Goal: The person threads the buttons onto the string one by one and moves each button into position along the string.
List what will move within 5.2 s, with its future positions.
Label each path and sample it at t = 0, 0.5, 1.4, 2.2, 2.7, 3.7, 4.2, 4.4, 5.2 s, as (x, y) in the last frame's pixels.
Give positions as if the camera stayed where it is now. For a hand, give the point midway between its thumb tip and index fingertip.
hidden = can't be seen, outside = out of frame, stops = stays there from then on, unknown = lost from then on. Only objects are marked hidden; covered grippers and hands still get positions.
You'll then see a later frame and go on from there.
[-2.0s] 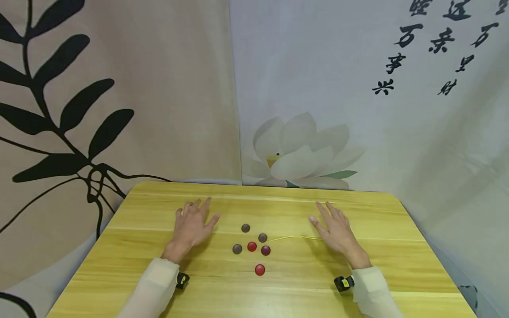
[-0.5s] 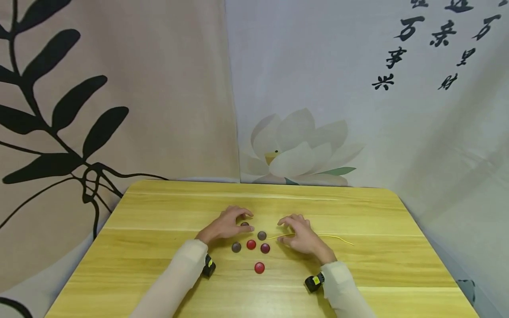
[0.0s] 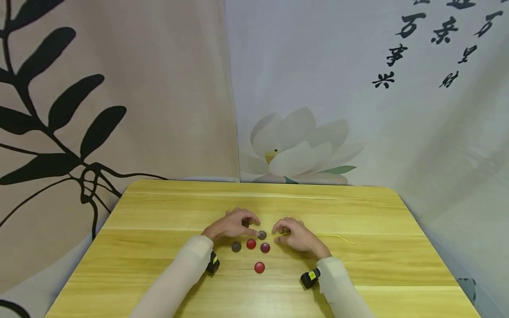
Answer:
gray-brown round button: (262, 235) (262, 235) (261, 235) (261, 228) (259, 223) (255, 216) (255, 213) (256, 213) (260, 214)
left hand: (254, 230) (257, 233) (256, 233) (255, 225) (253, 221) (248, 215) (247, 212) (248, 212) (252, 214)
right hand: (269, 237) (270, 237) (270, 237) (270, 237) (271, 234) (268, 226) (270, 217) stops

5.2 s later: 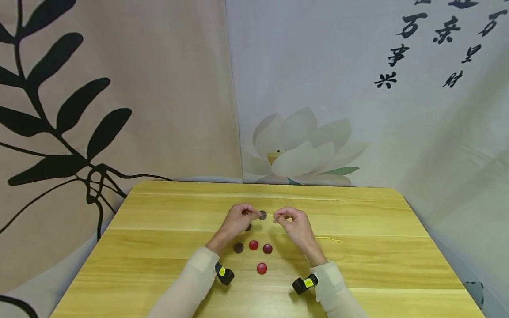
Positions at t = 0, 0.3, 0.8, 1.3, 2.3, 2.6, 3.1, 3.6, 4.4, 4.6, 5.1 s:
right hand: (270, 216) (269, 217) (270, 217) (269, 216) (267, 216) (267, 215) (266, 217) (266, 218) (259, 217) stops

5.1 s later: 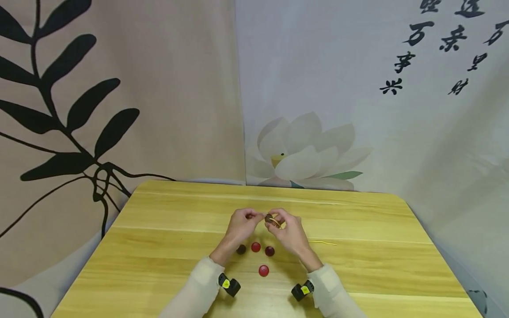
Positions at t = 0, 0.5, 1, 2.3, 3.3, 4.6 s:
gray-brown round button: (269, 218) (270, 220) (269, 221) (278, 224) (284, 227) (295, 233)
thin yellow string: (309, 241) (310, 240) (312, 241) (286, 230) (281, 225) (290, 231)
left hand: (259, 217) (259, 219) (260, 219) (258, 217) (252, 216) (249, 213)
right hand: (262, 220) (264, 222) (263, 222) (272, 225) (278, 228) (290, 234)

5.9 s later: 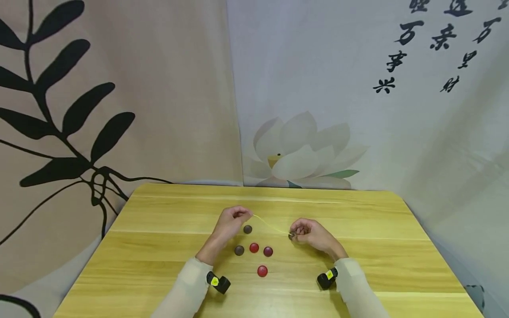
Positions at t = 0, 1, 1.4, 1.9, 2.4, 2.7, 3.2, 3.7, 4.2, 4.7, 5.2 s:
left hand: (246, 214) (251, 215) (253, 215) (253, 212) (255, 213) (251, 215) (238, 218) (238, 221) stops
right hand: (288, 234) (271, 220) (265, 216) (261, 212) (264, 218) (264, 219) (270, 218) (274, 220) stops

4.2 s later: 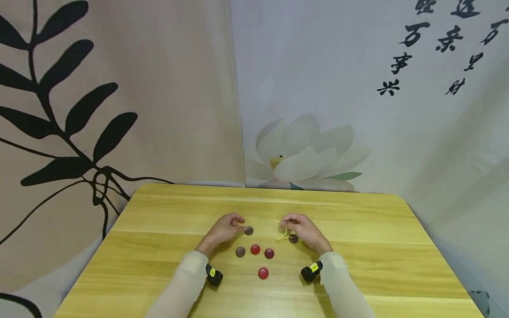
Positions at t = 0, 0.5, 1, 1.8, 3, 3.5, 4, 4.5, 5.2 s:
gray-brown round button: (249, 231) (249, 231) (249, 231) (247, 230) (246, 224) (246, 222) (251, 216) (257, 213) (261, 213)
left hand: (241, 224) (240, 223) (241, 224) (242, 229) (239, 223) (240, 221) (244, 215) (249, 212) (253, 212)
right hand: (277, 223) (276, 223) (277, 223) (277, 223) (273, 222) (273, 218) (271, 215) (269, 215) (267, 218)

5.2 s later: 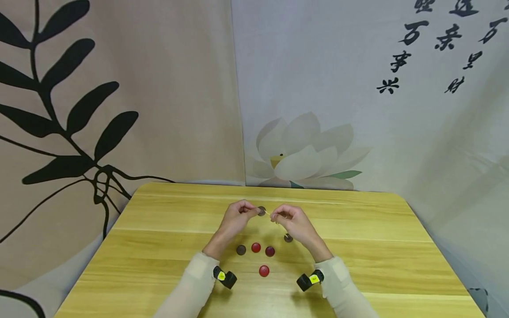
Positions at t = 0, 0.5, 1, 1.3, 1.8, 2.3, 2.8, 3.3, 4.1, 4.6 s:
thin yellow string: (286, 231) (286, 232) (285, 232) (284, 233) (284, 233) (284, 234) (283, 237) (312, 242) stops

